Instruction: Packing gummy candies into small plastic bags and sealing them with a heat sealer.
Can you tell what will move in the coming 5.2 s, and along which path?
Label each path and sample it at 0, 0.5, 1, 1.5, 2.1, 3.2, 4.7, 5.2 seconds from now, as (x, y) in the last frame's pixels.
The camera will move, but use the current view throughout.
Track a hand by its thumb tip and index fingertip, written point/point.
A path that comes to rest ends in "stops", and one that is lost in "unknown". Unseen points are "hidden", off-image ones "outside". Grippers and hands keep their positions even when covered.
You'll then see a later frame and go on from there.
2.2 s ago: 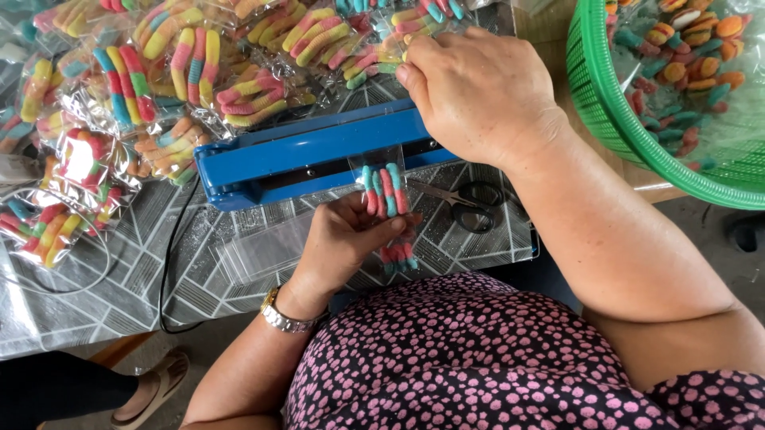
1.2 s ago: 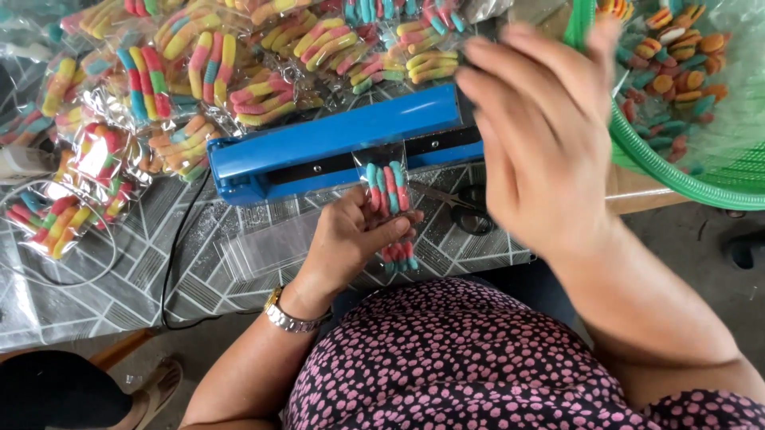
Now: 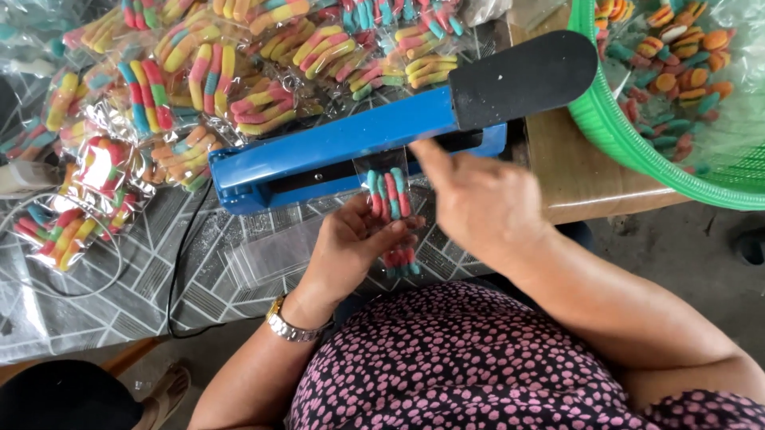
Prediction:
clear bag with two portions of pink-blue gummies: (392, 215) (390, 217) (390, 217) (404, 232) (396, 221) (433, 242) (432, 258) (330, 265)
black-handled scissors: hidden hidden hidden hidden (462, 211) (511, 284) (463, 274) (443, 216)
left hand: (402, 224)/(401, 214) (415, 214)/(407, 214) (416, 209)/(405, 219) (423, 242)/(420, 252) (390, 253)/(387, 191) (429, 276)/(457, 206) (432, 292)/(457, 219) (327, 308)/(343, 273)
right hand: (436, 190)/(421, 139) (391, 143)/(403, 165) (409, 153)/(426, 148) (415, 203)/(418, 154) (480, 223)/(479, 210) (508, 310)/(477, 272) (482, 301)/(450, 265) (466, 229)/(448, 211)

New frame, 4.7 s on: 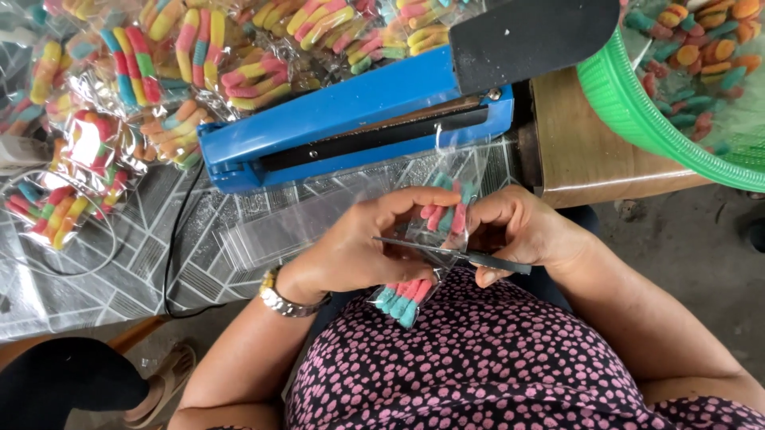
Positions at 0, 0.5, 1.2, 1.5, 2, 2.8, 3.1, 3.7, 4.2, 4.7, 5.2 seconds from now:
clear bag with two portions of pink-blue gummies: (432, 239) (322, 243) hidden hidden hidden hidden hidden hidden hidden hidden hidden
black-handled scissors: (464, 256) (445, 197) (453, 201) (437, 196) (443, 191) (479, 196) stops
narrow clear plastic bag: hidden hidden hidden (350, 209) (350, 209) (387, 212) (440, 219) (448, 210) (442, 224) (449, 225) (459, 213)
left hand: (431, 273)/(458, 198) (319, 288)/(335, 251) (321, 209)/(341, 206) (329, 221)/(329, 212) (328, 210)/(328, 205) (407, 242)/(377, 167) (437, 218)/(432, 222) (436, 218)/(447, 198) (434, 230)/(445, 215) (441, 229)/(449, 226) (455, 211)/(460, 220)
right hand: (482, 283)/(450, 246) (469, 210)/(451, 192) (469, 199)/(452, 195) (446, 205)/(447, 198) (455, 203)/(457, 197) (425, 203)/(422, 202) (463, 215)/(468, 221) outside (722, 93)/(733, 71) (714, 87)/(718, 74) (733, 106)/(703, 84)

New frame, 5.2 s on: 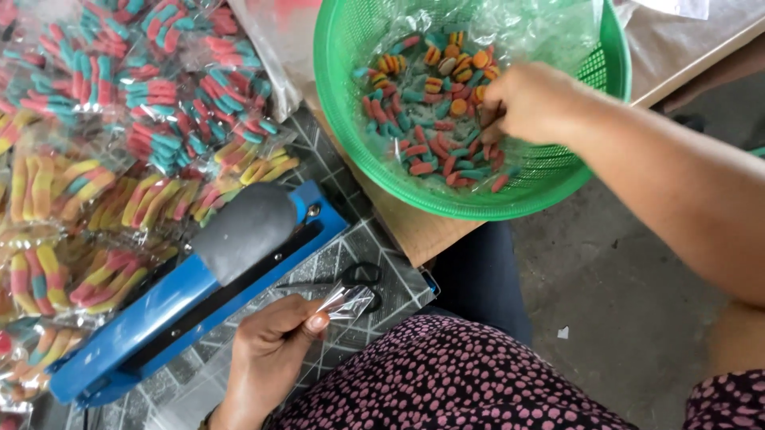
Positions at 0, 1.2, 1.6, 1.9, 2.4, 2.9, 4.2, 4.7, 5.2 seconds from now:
narrow clear plastic bag: (344, 303) (342, 301) (343, 301) (336, 289) (343, 303) (342, 301) (317, 294) (337, 305) (339, 302)
bunch of pink-blue gummy worms: hidden (484, 142) (483, 138) (491, 112) (354, 288) (341, 292) (330, 290) (333, 291) (343, 299)
left hand: (323, 317)/(336, 319) (323, 318)/(334, 300) (324, 324)/(333, 306) (315, 311)/(324, 311) (317, 331)/(327, 328) (314, 331)/(320, 309) (313, 325)/(322, 304) (338, 322)/(342, 284) (347, 328)/(343, 283)
right hand: (505, 133)/(481, 120) (483, 156)/(470, 138) (484, 154)/(471, 142) (494, 121)/(489, 101) (369, 290)/(348, 274) (352, 295)/(331, 280) (340, 300)/(324, 284) (341, 275)/(324, 266) (375, 252)/(368, 245)

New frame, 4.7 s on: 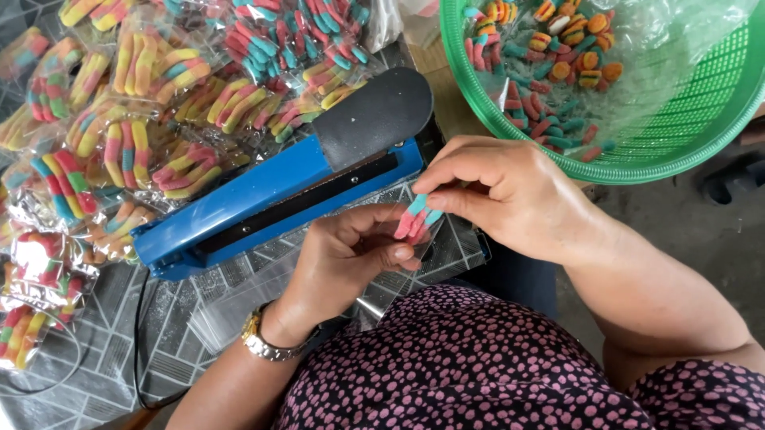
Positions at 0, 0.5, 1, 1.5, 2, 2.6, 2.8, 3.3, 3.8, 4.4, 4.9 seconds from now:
narrow clear plastic bag: (404, 241) (407, 240) (398, 240) (396, 242) (407, 241) (402, 241) (399, 239) (397, 237) (391, 236) (386, 228) (385, 220)
bunch of pink-blue gummy worms: (417, 219) (416, 234) (401, 235) (400, 237) (412, 239) (407, 238) (403, 236) (403, 235) (394, 235) (388, 230) (388, 223)
single pink-blue gummy worm: hidden hidden hidden hidden (442, 220) (410, 220) (403, 225) (399, 226) (389, 228) hidden hidden
left hand: (410, 253)/(418, 220) (415, 262)/(418, 219) (398, 259)/(402, 220) (398, 263)/(401, 223) (413, 265)/(412, 211) (414, 265)/(411, 213) (411, 261)/(409, 212) (413, 264)/(407, 203) (405, 258)/(401, 205) (406, 253)/(394, 199) (402, 242)/(381, 172)
right hand: (428, 205)/(415, 191) (477, 184)/(468, 177) (622, 109)/(575, 89) (609, 108)/(591, 99) (467, 210)/(448, 209) (419, 223)/(417, 212) (414, 226)/(400, 206) (411, 223)/(400, 208) (415, 222)/(395, 207) (404, 224)/(399, 215) (401, 212)/(407, 209)

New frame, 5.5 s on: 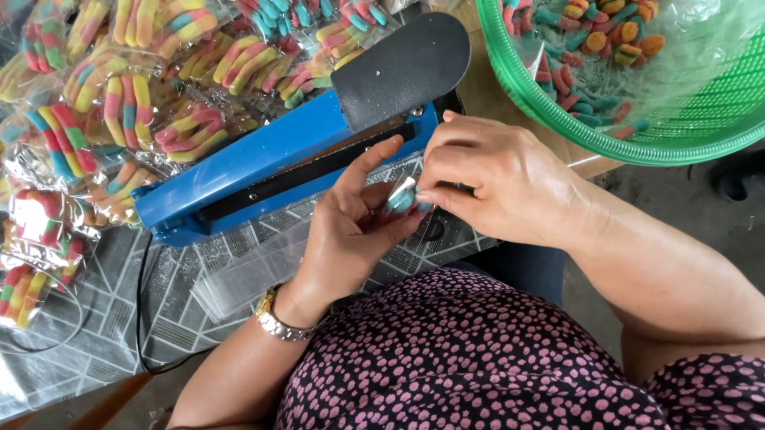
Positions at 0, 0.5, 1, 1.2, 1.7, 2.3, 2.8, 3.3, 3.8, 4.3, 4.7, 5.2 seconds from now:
blue heat sealer with black handle: (290, 143) (290, 143) (290, 143) (290, 143) (290, 143) (290, 143) (290, 143) (290, 143) (290, 143) (286, 159) (292, 161) (300, 160)
narrow clear plastic bag: (404, 198) (410, 202) (405, 212) (406, 216) (391, 208) (422, 211) (331, 187) (324, 176) (312, 174) stops
bunch of pink-blue gummy worms: (405, 202) (410, 205) (403, 216) (401, 219) (380, 233) (385, 252) (338, 214) (333, 200) (321, 196) stops
left hand: (420, 218)/(399, 141) (422, 243)/(406, 216) (412, 238)/(423, 218) (406, 233)/(418, 211) (396, 248)/(380, 190) (405, 262)/(404, 246) (336, 205)/(335, 187) (342, 211)/(339, 223) (329, 208)/(331, 216) (327, 205)/(325, 220) (325, 206)/(339, 210) (334, 212)/(353, 208)
right hand: (418, 190)/(431, 192) (425, 191)/(430, 188) (426, 228)/(445, 228) (425, 241)/(464, 241) (402, 227)/(443, 236) (464, 205)/(482, 173) (389, 224)/(343, 204) (342, 217)/(323, 147) (255, 306)/(256, 294) (286, 76)/outside (294, 91)/(297, 20) (303, 90)/(315, 65)

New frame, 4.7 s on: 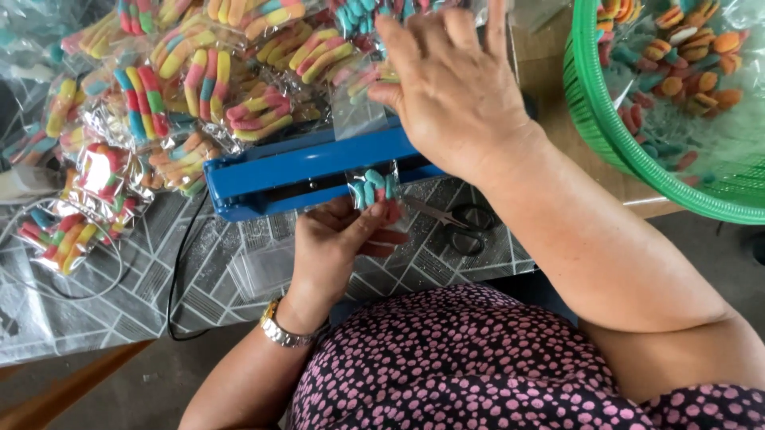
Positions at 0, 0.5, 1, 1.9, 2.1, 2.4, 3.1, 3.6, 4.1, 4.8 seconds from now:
left hand: (381, 206)/(391, 212) (388, 213)/(404, 212) (382, 209)/(399, 213) (396, 206)/(392, 222) (394, 207)/(392, 221) (401, 204)/(398, 221) (386, 208)/(401, 207) stops
right hand: (372, 91)/(387, 24) (380, 91)/(392, 68) (382, 94)/(396, 70) (385, 90)/(413, 104) (387, 91)/(413, 103) (390, 92)/(415, 102) (388, 93)/(421, 94) (425, 182)/(393, 154) (376, 190)/(355, 172) (435, 175)/(397, 154)

